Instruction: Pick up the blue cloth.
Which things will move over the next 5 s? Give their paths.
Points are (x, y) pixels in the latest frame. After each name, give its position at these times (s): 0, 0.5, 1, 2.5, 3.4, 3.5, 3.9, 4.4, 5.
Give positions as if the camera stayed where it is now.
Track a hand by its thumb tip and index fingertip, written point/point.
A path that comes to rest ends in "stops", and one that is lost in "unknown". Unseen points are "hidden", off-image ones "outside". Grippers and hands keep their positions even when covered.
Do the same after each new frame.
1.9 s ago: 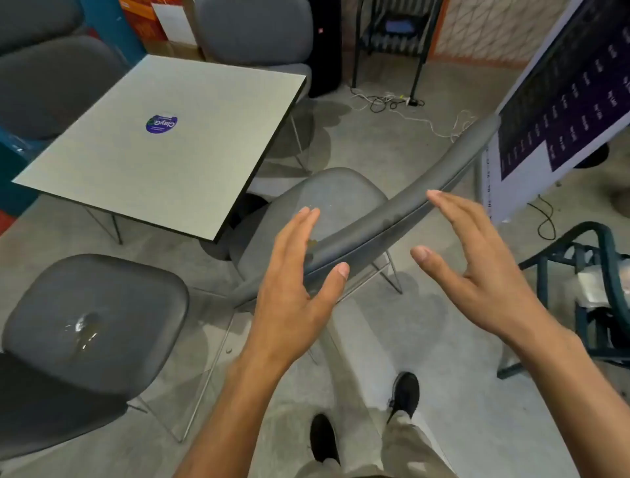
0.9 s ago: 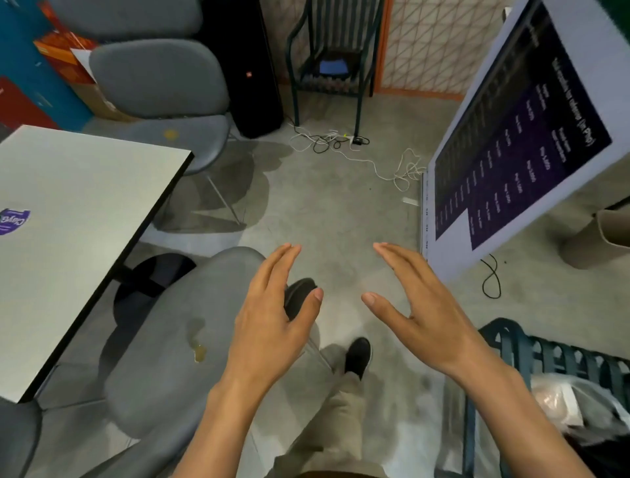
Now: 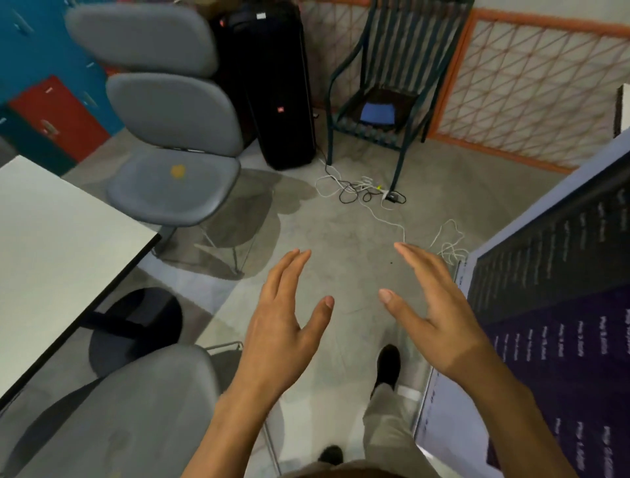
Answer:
blue cloth: (378, 113) (378, 113) (378, 113) (378, 113) (377, 123) (377, 123) (376, 122) (378, 89) (360, 32)
left hand: (331, 296)/(308, 248) (391, 147)/(367, 119) (369, 73)/(353, 58) (375, 69)/(373, 64) (371, 107)/(371, 102) (371, 107)/(371, 103) (369, 106)/(368, 107) (367, 76)/(368, 77) (348, 14)/(346, 13)
right hand: (387, 291)/(396, 239) (451, 130)/(450, 106) (408, 54)/(410, 45) (390, 68)/(396, 70) (386, 106)/(392, 103) (387, 106)/(391, 103) (387, 107)/(386, 108) (389, 78)/(388, 78) (374, 20)/(373, 19)

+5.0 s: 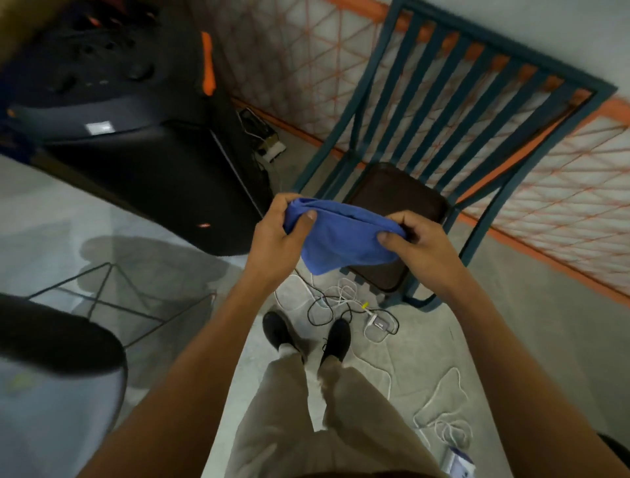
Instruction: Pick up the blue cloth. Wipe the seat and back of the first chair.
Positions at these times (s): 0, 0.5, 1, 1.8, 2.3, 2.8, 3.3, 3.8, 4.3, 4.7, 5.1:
blue cloth: (343, 235) (189, 349) outside outside outside outside outside (6, 431) outside outside outside
left hand: (311, 213)/(306, 203) (133, 340)/(129, 329) outside outside outside outside outside (25, 410)/(4, 408) outside (11, 413)/outside (9, 417)/(2, 422)
right hand: (380, 234)/(378, 232) (231, 316)/(215, 316) outside outside outside outside outside outside (40, 365)/(45, 347) (46, 367)/(47, 347) (49, 367)/(46, 347)

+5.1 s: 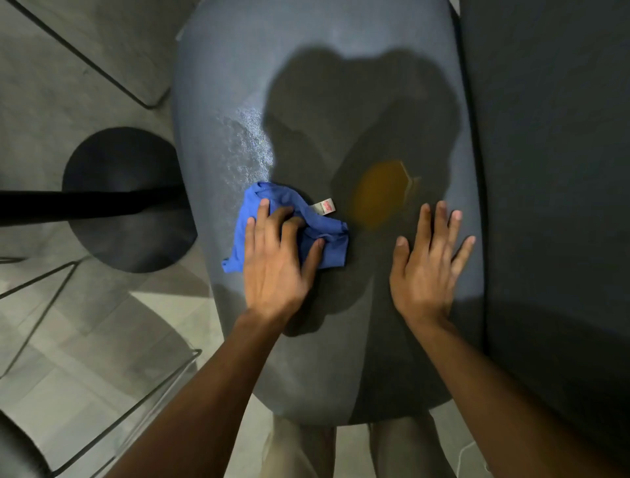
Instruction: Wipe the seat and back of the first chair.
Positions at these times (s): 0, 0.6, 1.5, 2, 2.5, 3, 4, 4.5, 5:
blue cloth: (285, 227) (291, 213) (286, 122) (327, 93) (343, 52) (346, 74) (391, 173) (401, 189) (387, 138)
left hand: (315, 236)/(294, 218) (317, 228)/(269, 206) (313, 145)/(303, 102) (357, 118)/(356, 73) (378, 71)/(369, 20) (370, 86)/(378, 49) (395, 199)/(414, 176) (409, 222)/(428, 196) (411, 168)/(420, 131)
right hand: (407, 237)/(433, 207) (410, 238)/(437, 211) (408, 239)/(435, 211) (407, 239)/(434, 210) (406, 240)/(434, 210) (408, 239)/(434, 209) (432, 277)/(440, 251) (430, 281)/(447, 251) (427, 278)/(446, 248)

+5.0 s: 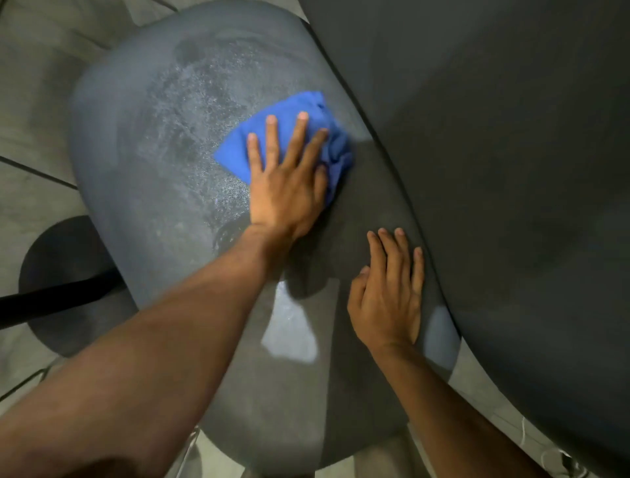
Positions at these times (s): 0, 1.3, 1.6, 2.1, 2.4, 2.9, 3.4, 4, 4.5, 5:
blue cloth: (287, 146) (296, 163) (316, 221) (344, 195) (324, 177) (279, 241) (296, 292) (274, 299) (277, 221) (238, 272)
left hand: (319, 167)/(317, 132) (323, 190)/(323, 154) (316, 252)/(338, 225) (364, 228)/(376, 191) (335, 201)/(348, 169) (283, 266)/(302, 234) (317, 325)/(323, 285) (304, 325)/(303, 286) (315, 243)/(309, 206) (274, 280)/(263, 247)
right hand: (372, 269)/(381, 233) (373, 271)/(382, 235) (382, 289)/(382, 254) (383, 309)/(385, 266) (379, 307)/(382, 264) stops

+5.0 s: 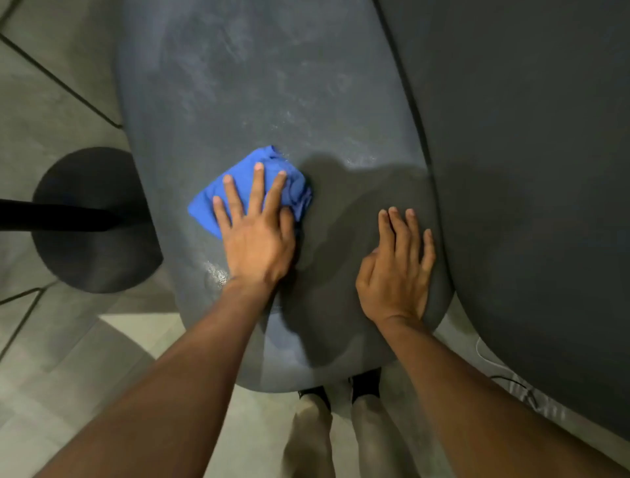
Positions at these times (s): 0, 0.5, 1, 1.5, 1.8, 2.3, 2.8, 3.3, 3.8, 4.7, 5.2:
blue cloth: (252, 195) (227, 303) (309, 311) (330, 303) (383, 288) (398, 239) (394, 206) (398, 271) (394, 298) (356, 288) (228, 294)
left hand: (285, 209)/(280, 178) (253, 324)/(252, 289) (333, 347)/(340, 309) (256, 283)/(259, 260) (276, 248)/(267, 219) (277, 256)/(266, 224) (276, 256)/(265, 223) (277, 256)/(266, 223) (277, 255)/(266, 223) (407, 321)/(390, 268) (237, 302)/(218, 270)
right hand: (377, 251)/(390, 214) (381, 252)/(388, 213) (366, 270)/(352, 245) (285, 335)/(290, 297) (338, 297)/(347, 257) (363, 247)/(380, 214) (356, 206)/(382, 167) (357, 284)/(372, 243) (351, 322)/(362, 278) (400, 270)/(398, 241) (339, 280)/(345, 240)

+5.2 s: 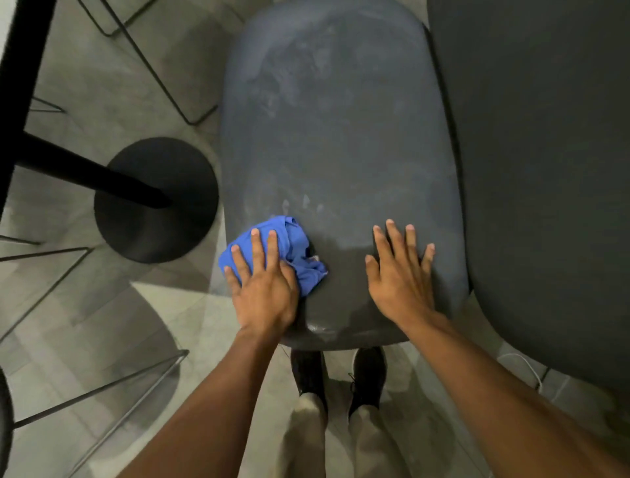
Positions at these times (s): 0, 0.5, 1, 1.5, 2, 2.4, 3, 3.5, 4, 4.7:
blue cloth: (274, 256) (287, 228) (266, 147) (265, 44) (281, 42) (356, 33) (386, 43) (392, 37) (306, 26) (290, 40)
left hand: (281, 263)/(268, 236) (303, 237)/(296, 208) (288, 151)/(272, 124) (271, 34)/(254, 24) (290, 45)/(289, 19) (365, 40)/(375, 19) (401, 48)/(413, 40) (392, 47)/(406, 31) (303, 27)/(307, 11) (281, 53)/(289, 40)
right hand: (370, 258)/(378, 230) (368, 232)/(380, 206) (339, 121)/(349, 92) (337, 125)/(349, 96) (337, 124)/(349, 97) (340, 126)/(350, 100) (336, 143)/(348, 124) (336, 132)/(348, 106) (338, 126)/(348, 95) (338, 125)/(349, 97)

